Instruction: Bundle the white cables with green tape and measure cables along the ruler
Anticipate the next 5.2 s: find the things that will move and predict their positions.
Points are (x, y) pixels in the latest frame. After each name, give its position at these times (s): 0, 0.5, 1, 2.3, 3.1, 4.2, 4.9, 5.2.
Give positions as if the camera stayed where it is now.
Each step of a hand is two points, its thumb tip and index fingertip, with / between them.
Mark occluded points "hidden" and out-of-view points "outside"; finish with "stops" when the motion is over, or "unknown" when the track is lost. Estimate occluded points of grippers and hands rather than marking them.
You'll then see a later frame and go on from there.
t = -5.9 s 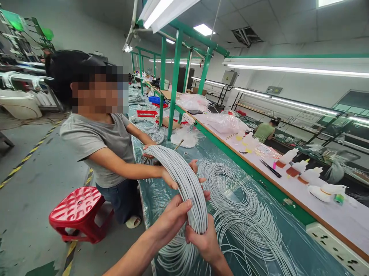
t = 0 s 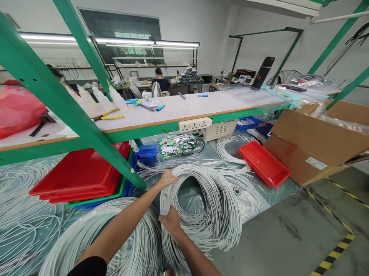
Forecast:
green tape roll: (237, 191) (237, 191) (240, 193) (198, 210) (194, 213) (192, 229) (208, 264) (211, 260)
left hand: (177, 180)/(177, 175) (177, 178)/(177, 173) (177, 179)/(176, 171) (200, 220)/(195, 198) (186, 219)/(189, 210) (180, 219)/(183, 219) (187, 238)/(190, 249) (198, 244)/(197, 242)
right hand: (161, 218)/(164, 206) (209, 259)/(206, 250) (240, 194)/(243, 187) (206, 207)/(194, 210) (200, 200)/(189, 202) (194, 210)/(186, 221) (205, 238)/(195, 255) (206, 235)/(197, 256)

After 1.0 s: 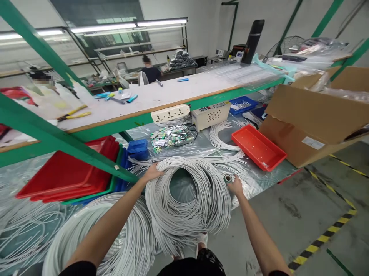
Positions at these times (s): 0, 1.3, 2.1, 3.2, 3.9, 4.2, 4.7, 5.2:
green tape roll: (228, 180) (170, 205) (166, 209) (169, 222) (177, 256) (182, 251) (173, 193) (167, 184)
left hand: (162, 173)/(161, 165) (169, 215)/(168, 193) (154, 216)/(158, 207) (152, 215)/(156, 214) (159, 232)/(163, 242) (170, 237)/(172, 234) (148, 183)/(149, 182) (154, 173)/(157, 176)
right hand: (228, 182)/(232, 174) (177, 202)/(169, 204) (175, 194)/(164, 198) (171, 204)/(163, 215) (176, 232)/(167, 247) (179, 228)/(171, 247) (173, 184)/(168, 189) (166, 175)/(161, 179)

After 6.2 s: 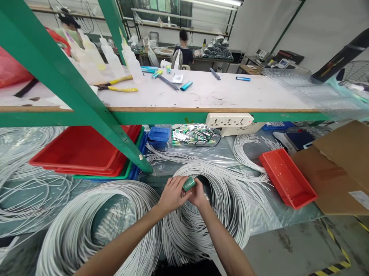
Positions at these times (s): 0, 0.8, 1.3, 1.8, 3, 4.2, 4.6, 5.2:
coil of white cables: (206, 211) (206, 211) (206, 215) (206, 211) (206, 216) (205, 222) stops
green tape roll: (189, 184) (181, 172) (177, 163) hidden (175, 167) (201, 178) (211, 213) (203, 219)
left hand: (189, 190)/(189, 177) (182, 174)/(180, 165) (179, 166)/(177, 158) unknown
right hand: (191, 179)/(187, 180) (191, 177)/(186, 177) (183, 176)/(182, 177) (180, 176)/(181, 180) (181, 177)/(183, 169) (225, 199)/(216, 190) (223, 201)/(219, 192) (209, 184)/(206, 175)

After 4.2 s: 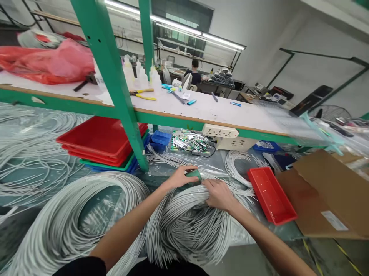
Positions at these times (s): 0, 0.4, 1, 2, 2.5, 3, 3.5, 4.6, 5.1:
coil of white cables: (190, 219) (190, 222) (189, 222) (193, 221) (195, 225) (198, 226) (198, 223) (201, 227) (201, 222)
green tape roll: (193, 175) (197, 208) (189, 216) (198, 248) (196, 254) (191, 247) (200, 260) hidden (192, 175)
left hand: (198, 179)/(200, 169) (202, 190)/(200, 191) (193, 222)/(193, 213) (194, 236)/(197, 241) (201, 262)/(194, 240) (195, 239)/(190, 233) (205, 250)/(197, 240) unknown
right hand: (210, 195)/(204, 187) (208, 196)/(206, 189) (198, 183)/(197, 175) (197, 179)/(196, 172) (196, 179)/(195, 171) (195, 181)/(196, 173) (195, 178)/(194, 171) (205, 202)/(201, 197) (205, 206)/(203, 202)

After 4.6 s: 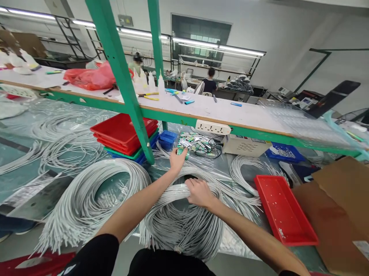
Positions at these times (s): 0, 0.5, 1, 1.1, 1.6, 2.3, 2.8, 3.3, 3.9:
green tape roll: hidden (181, 165) (179, 164) (180, 164) (174, 164) (176, 171) (177, 179) (180, 181) (177, 181)
right hand: (190, 191)/(187, 187) (190, 195)/(188, 191) (190, 196)/(188, 193) (190, 197)/(187, 194) (190, 201)/(187, 197) (190, 202)/(186, 198) (189, 202)/(186, 198) (192, 199)/(184, 193) (189, 198)/(181, 193)

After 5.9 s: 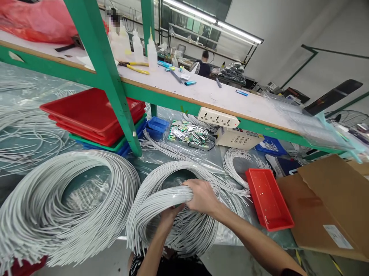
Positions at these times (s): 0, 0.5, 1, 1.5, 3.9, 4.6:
coil of white cables: (173, 209) (175, 217) (176, 219) (179, 223) (167, 220) (167, 222)
green tape roll: (171, 206) (164, 232) (180, 236) (181, 181) (178, 179) (177, 202)
left hand: (188, 204)/(185, 196) (168, 235)/(166, 217) (187, 241)/(182, 218) (187, 182)/(181, 180) (167, 177)/(178, 175) (173, 199)/(174, 188)
right hand: (188, 196)/(183, 189) (178, 186)/(177, 176) (182, 178)/(179, 169) (183, 187)/(179, 179) (189, 193)/(176, 178) (185, 190)/(176, 184)

